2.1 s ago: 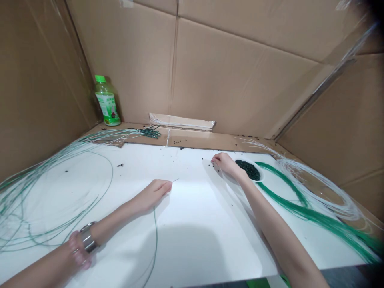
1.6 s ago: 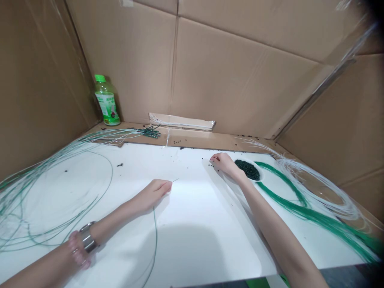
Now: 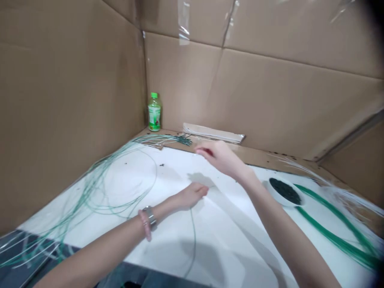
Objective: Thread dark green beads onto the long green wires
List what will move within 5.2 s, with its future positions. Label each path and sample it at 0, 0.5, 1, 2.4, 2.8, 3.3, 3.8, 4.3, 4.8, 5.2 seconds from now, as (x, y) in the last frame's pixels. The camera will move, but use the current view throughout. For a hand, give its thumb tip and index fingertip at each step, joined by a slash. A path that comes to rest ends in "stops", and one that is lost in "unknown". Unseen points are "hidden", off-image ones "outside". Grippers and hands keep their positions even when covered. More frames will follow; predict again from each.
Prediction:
long green wire paired with a white strand: (195, 244) hidden hidden (189, 226) (190, 228) (189, 229) stops
right hand: (197, 151)/(196, 154) (123, 165)/(125, 160) (166, 153)/(168, 149) (265, 176)/(266, 174) (237, 174)/(238, 172) (239, 175)/(240, 174) (239, 174)/(240, 173) (237, 174)/(239, 172) (239, 177)/(240, 174) (239, 178)/(239, 175)

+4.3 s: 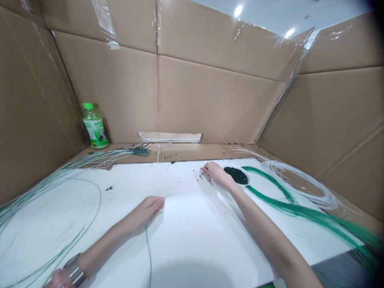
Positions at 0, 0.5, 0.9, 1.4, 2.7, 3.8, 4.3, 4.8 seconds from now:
long green wire paired with a white strand: (150, 259) (150, 259) (150, 260) (150, 260) (156, 268) (158, 277) (158, 274) (161, 277)
left hand: (166, 197)/(155, 211) (166, 197)/(155, 210) (167, 198)/(155, 211) (166, 197)/(155, 210) (163, 193)/(155, 207) (171, 199)/(173, 203) (168, 199)/(169, 203) (165, 197)/(165, 197)
right hand: (201, 172)/(203, 169) (202, 174)/(204, 171) (202, 175)/(203, 172) (202, 174)/(202, 171) (173, 197)/(174, 201) (171, 199)/(168, 203) (170, 202)/(162, 203) (176, 196)/(174, 198)

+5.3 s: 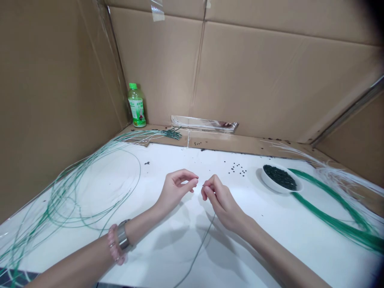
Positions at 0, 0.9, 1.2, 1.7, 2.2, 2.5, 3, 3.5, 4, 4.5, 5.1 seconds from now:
long green wire paired with a white strand: (196, 258) (198, 259) (205, 259) (209, 259) (203, 259) (211, 250) hidden (259, 222) (256, 217) (266, 219) (265, 219)
dark green bead: (198, 178) (199, 181) (199, 181) (198, 181) (198, 181) (202, 164) (214, 131) (219, 139) (216, 142) (217, 144) (217, 145)
left hand: (199, 181)/(198, 182) (200, 183)/(200, 184) (201, 188)/(202, 187) (199, 190)/(202, 191) (197, 184)/(198, 184) (203, 165)/(204, 165) (211, 132)/(217, 128) (221, 143)/(231, 135) (218, 145)/(229, 142) (219, 146)/(222, 148) (215, 144)/(216, 148)
right hand: (207, 187)/(207, 194) (203, 188)/(205, 194) (201, 187)/(206, 197) (201, 188)/(208, 199) (198, 184)/(202, 191) (213, 159)/(215, 166) (230, 133)/(228, 142) (229, 142)/(229, 153) (228, 150)/(231, 156) (229, 151)/(229, 159) (223, 152)/(229, 160)

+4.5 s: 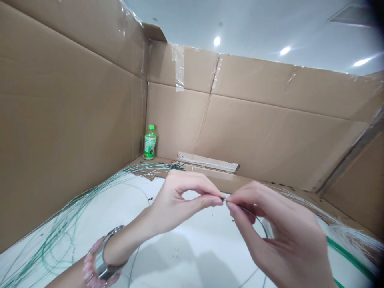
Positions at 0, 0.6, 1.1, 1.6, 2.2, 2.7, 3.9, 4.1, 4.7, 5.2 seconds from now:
long green wire paired with a white strand: (265, 280) (262, 278) (240, 265) (246, 272) (247, 274) (243, 272) outside outside outside outside
dark green bead: (222, 199) (222, 200) (219, 190) (220, 191) (220, 192) (219, 192) hidden hidden hidden hidden
dark green bead: hidden hidden hidden hidden hidden hidden hidden hidden (232, 219) (225, 224)
left hand: (224, 202)/(226, 204) (221, 200)/(222, 203) (215, 193)/(223, 193) (215, 194)/(221, 195) (216, 193)/(221, 196) (217, 193)/(221, 195) (245, 236)/(241, 242) (248, 233)/(245, 238) (231, 221)/(231, 218) (230, 220)/(232, 224)
right hand: (232, 206)/(232, 214) (227, 207)/(232, 216) (223, 194)/(221, 197) (230, 202)/(228, 206) (234, 200)/(229, 206) (231, 201)/(228, 208) (244, 245)/(243, 240) (245, 236)/(247, 238) (254, 229)/(256, 232) (251, 231)/(253, 232)

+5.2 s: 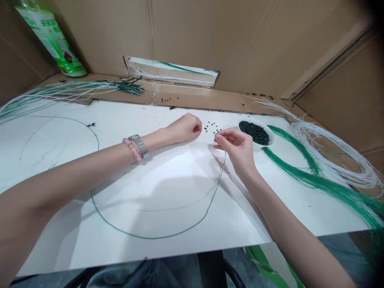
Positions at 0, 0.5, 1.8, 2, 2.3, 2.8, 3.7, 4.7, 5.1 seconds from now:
long green wire paired with a white strand: (150, 238) (138, 258) (111, 257) stops
dark green bead: (190, 137) (172, 144) (173, 151) stops
left hand: (197, 134)/(200, 137) (171, 144)/(172, 144) (174, 151)/(175, 150) (175, 152)/(175, 150) (174, 152)/(175, 152) (173, 151)/(174, 151) (173, 148)/(173, 151) (175, 154)/(176, 154) (174, 152)/(175, 153)
right hand: (214, 137)/(216, 139) (179, 141)/(179, 143) (177, 155)/(177, 159) (176, 155)/(176, 159) (175, 156)/(174, 159) stops

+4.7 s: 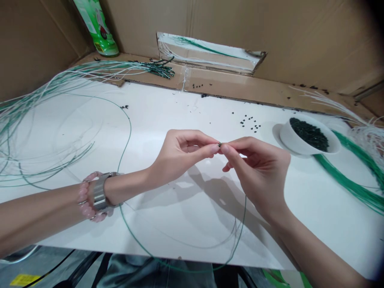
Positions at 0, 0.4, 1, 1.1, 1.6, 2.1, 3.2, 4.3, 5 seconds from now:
dark green bead: (219, 145) (218, 144) (218, 148) (219, 148) (220, 147) (223, 152) (217, 144) stops

